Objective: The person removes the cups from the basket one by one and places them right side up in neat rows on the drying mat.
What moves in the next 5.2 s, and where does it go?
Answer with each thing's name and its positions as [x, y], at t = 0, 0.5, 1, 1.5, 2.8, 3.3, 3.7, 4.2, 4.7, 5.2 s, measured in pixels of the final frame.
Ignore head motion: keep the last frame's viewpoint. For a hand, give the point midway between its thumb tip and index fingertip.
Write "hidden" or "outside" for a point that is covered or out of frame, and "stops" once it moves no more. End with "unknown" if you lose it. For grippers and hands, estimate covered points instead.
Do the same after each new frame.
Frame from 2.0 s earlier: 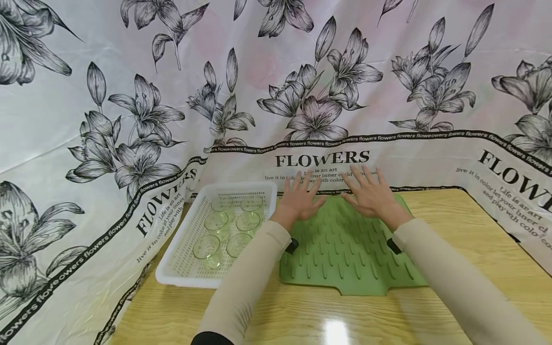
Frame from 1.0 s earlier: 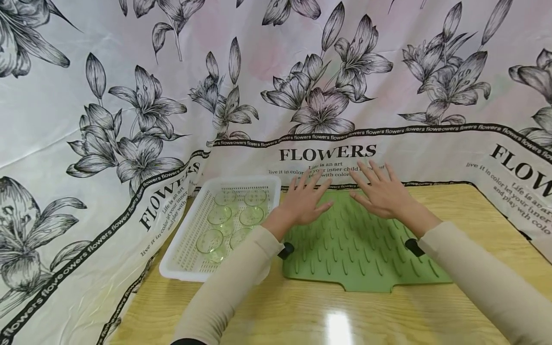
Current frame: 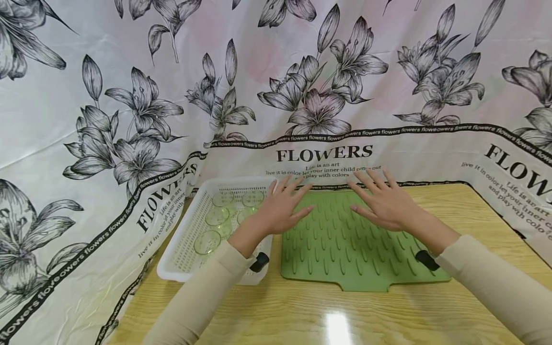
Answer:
left hand: [317, 194] [299, 200] [285, 206] [270, 214] [251, 230] [250, 235] stops
right hand: [354, 193] [360, 200] [365, 204] [376, 213] [415, 230] [426, 239] [432, 249] [432, 255] stops

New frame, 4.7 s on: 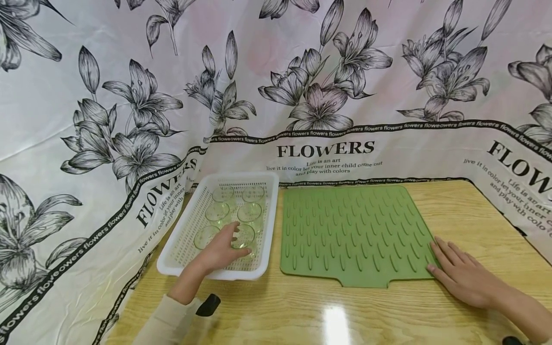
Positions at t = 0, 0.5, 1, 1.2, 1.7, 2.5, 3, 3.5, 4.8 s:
clear green glass cup: [243, 241] [243, 241] [243, 241] [243, 240] [242, 236] [241, 230] [243, 225] [248, 221] [269, 210]
left hand: [250, 234] [250, 234] [250, 234] [250, 233] [249, 228] [248, 223] [250, 218] [256, 214] [277, 202]

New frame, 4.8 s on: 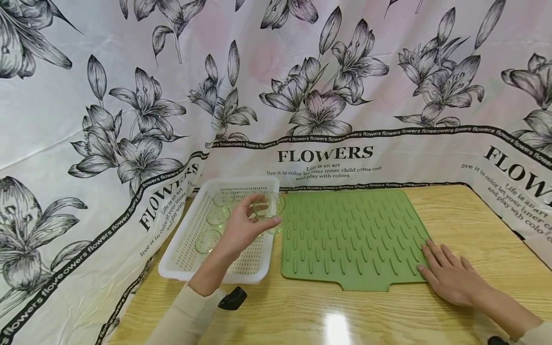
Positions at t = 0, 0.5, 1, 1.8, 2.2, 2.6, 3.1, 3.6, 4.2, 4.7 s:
clear green glass cup: [270, 212] [284, 207] [300, 204] [322, 206] [331, 209] [341, 210] [352, 207] [361, 205] [372, 202] [378, 204]
left hand: [277, 206] [290, 201] [305, 198] [329, 200] [337, 202] [348, 203] [358, 200] [368, 197] [377, 195] [382, 198]

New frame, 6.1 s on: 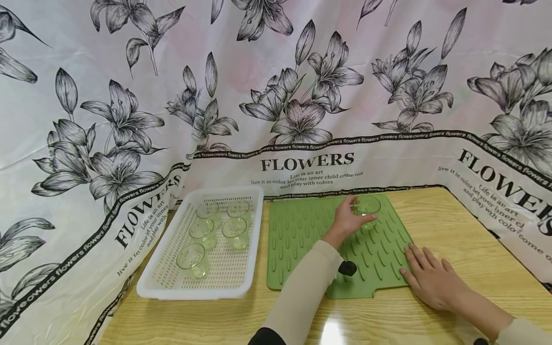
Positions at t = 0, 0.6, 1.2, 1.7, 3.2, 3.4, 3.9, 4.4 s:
left hand: [371, 204] [363, 200] [356, 202] [358, 207] [297, 231] [281, 230] [245, 226] [220, 235]

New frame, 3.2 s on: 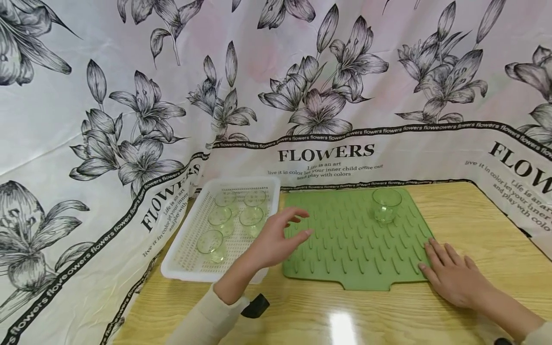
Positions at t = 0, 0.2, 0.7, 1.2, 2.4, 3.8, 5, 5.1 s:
clear green glass cup: [212, 246] [212, 246] [212, 246] [212, 246] [212, 246] [212, 246] [214, 232] [214, 230]
left hand: [314, 223] [298, 221] [263, 217] [238, 224] [220, 233] [221, 241] [224, 225] [224, 224]

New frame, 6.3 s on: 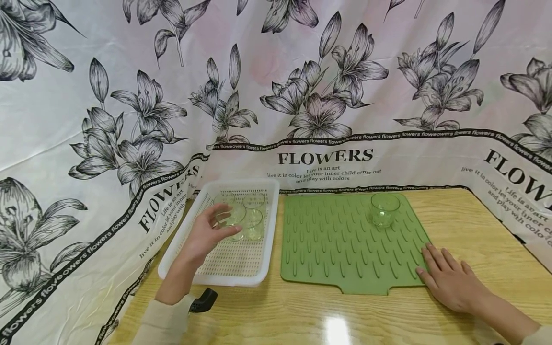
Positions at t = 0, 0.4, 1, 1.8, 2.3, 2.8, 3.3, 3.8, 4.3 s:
clear green glass cup: [233, 219] [242, 217] [258, 213] [271, 212] [280, 211] [292, 214] [305, 218] [321, 220] [332, 222]
left hand: [240, 216] [252, 214] [266, 210] [279, 209] [287, 208] [299, 210] [312, 213] [327, 215] [337, 215]

